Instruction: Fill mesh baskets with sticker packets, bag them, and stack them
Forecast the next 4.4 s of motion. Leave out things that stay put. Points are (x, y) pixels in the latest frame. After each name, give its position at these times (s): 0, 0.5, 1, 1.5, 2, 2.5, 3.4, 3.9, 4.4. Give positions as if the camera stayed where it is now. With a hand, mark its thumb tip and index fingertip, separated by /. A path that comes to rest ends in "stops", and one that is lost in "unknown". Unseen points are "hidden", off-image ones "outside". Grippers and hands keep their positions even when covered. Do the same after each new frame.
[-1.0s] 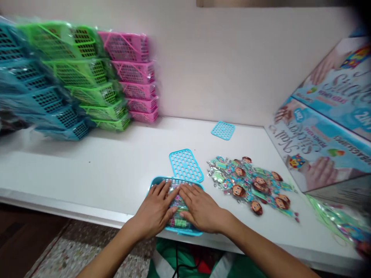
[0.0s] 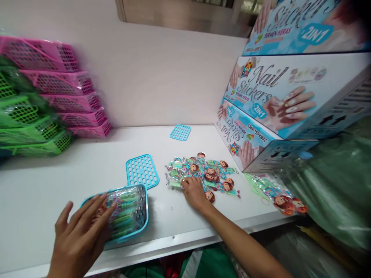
bunch of doll-print sticker packets: (190, 188) (179, 220) (173, 216) (176, 216) (177, 216) (176, 213) (179, 218) (180, 212) (177, 213)
left hand: (106, 224)/(116, 207) (178, 204)/(181, 200) (173, 203)/(172, 202) (171, 206)/(174, 203) (173, 204)/(175, 202) (174, 204)/(174, 202) (178, 206)/(178, 201) (180, 200)/(180, 194) (176, 200)/(174, 197)
right hand: (185, 187)/(181, 185) (183, 211)/(182, 213) (188, 168)/(187, 171) (198, 172)/(198, 167) (201, 170)/(205, 174) (202, 171)/(202, 174) (203, 170)/(205, 175) (177, 187)/(179, 189) (193, 170)/(192, 172)

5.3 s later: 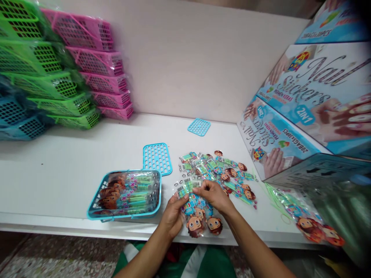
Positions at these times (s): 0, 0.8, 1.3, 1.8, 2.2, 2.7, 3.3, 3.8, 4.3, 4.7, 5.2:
bunch of doll-print sticker packets: (193, 209) (193, 209) (193, 216) (189, 213) (193, 212) (193, 214) (194, 217) (195, 225) (197, 227) (190, 220) (188, 216)
red-haired doll sticker packet: hidden hidden hidden hidden hidden hidden (240, 191) (223, 197) (198, 229) (191, 224) (188, 219)
left hand: (191, 195)/(190, 187) (186, 191)/(189, 189) (184, 195)/(187, 194) (188, 197)/(188, 194) (187, 191)/(188, 191) (191, 195)/(193, 195) (191, 199)/(191, 196) (196, 203)/(197, 201) (194, 199)/(201, 202) (188, 197)/(191, 197) (184, 195)/(192, 193)
right hand: (194, 189)/(204, 193) (197, 192)/(198, 180) (210, 173)/(211, 170) (208, 176)/(208, 174) (218, 168)/(216, 170) (231, 188)/(230, 181) (214, 192)/(209, 189) (230, 198)/(220, 193) (200, 231)/(196, 227) (209, 184)/(211, 180) (197, 201)/(197, 205)

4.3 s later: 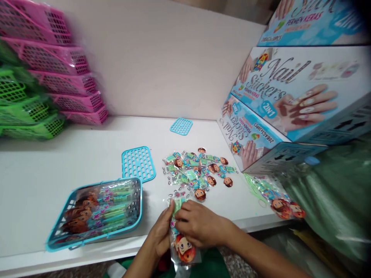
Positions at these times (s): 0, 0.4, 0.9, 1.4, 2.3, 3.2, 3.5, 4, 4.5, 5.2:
bunch of doll-print sticker packets: (182, 232) (175, 226) (173, 221) (175, 227) (174, 236) (93, 214) (107, 209) (97, 215) (99, 209) (101, 212)
red-haired doll sticker packet: (183, 234) (175, 229) (173, 225) (173, 230) hidden hidden hidden hidden hidden hidden
left hand: (178, 202)/(186, 204) (172, 201)/(175, 200) (167, 200)/(176, 195) (170, 201)/(173, 200) unknown
right hand: (185, 235)/(181, 231) (194, 183)/(195, 179) (180, 204)/(181, 208) (209, 181)/(208, 181) (186, 218)/(170, 213) (165, 188)/(162, 182) (116, 201)/(117, 178) (114, 208)/(110, 193) (108, 199)/(107, 191) (103, 183)/(103, 180)

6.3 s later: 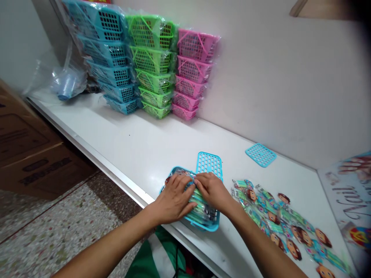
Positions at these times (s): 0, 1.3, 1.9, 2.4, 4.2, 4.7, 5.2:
blue perforated basket lid: (210, 166) (210, 166) (210, 166) (218, 175) (192, 187) (192, 196) (189, 194)
left hand: (196, 206)/(199, 183) (195, 216)/(204, 185) (195, 212)/(206, 194) (195, 213)/(207, 194) unknown
right hand: (196, 180)/(193, 183) (195, 215)/(196, 182) (205, 177)/(221, 165) (224, 183)/(230, 176) (186, 209)/(198, 183) (185, 231)/(195, 191) (199, 203)/(203, 187)

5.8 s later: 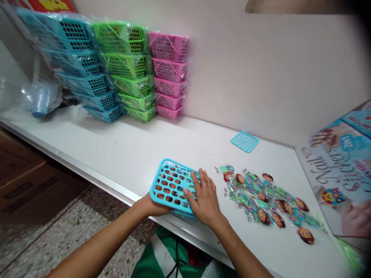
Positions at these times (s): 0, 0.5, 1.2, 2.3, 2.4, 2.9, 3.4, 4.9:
blue perforated basket lid: (177, 187) (177, 189) (180, 193) (183, 194) (181, 194) (179, 194) (178, 194) (186, 195)
left hand: (178, 203)/(189, 199) (154, 175)/(155, 168) (158, 181)/(158, 172) (157, 201)/(165, 190) (161, 207)/(167, 198) (154, 191)/(152, 179) (154, 187)/(155, 173) (185, 207)/(183, 180)
right hand: (186, 191)/(192, 172) (185, 191)/(191, 174) (190, 188)/(196, 174) (193, 186)/(200, 174) (192, 187)/(199, 174) (191, 186)/(199, 174) (190, 185)/(195, 172) (174, 172)/(176, 172)

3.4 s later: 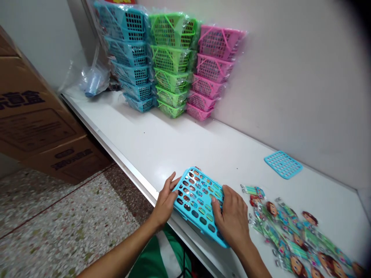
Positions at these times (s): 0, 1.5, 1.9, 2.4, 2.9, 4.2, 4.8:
blue perforated basket lid: (201, 205) (211, 210) (211, 209) (210, 209) (212, 208) (204, 205) (207, 204)
left hand: (178, 190)/(179, 174) (208, 224)/(210, 192) (209, 224)/(208, 193) (196, 198)/(199, 181) (195, 198)/(197, 184) (175, 192)/(179, 179) (179, 196)/(182, 176)
right hand: (215, 198)/(223, 186) (201, 180)/(201, 180) (199, 177)/(197, 175) (200, 174)/(196, 172) (193, 175)/(193, 173) (192, 168)/(189, 170) (190, 169)/(188, 171)

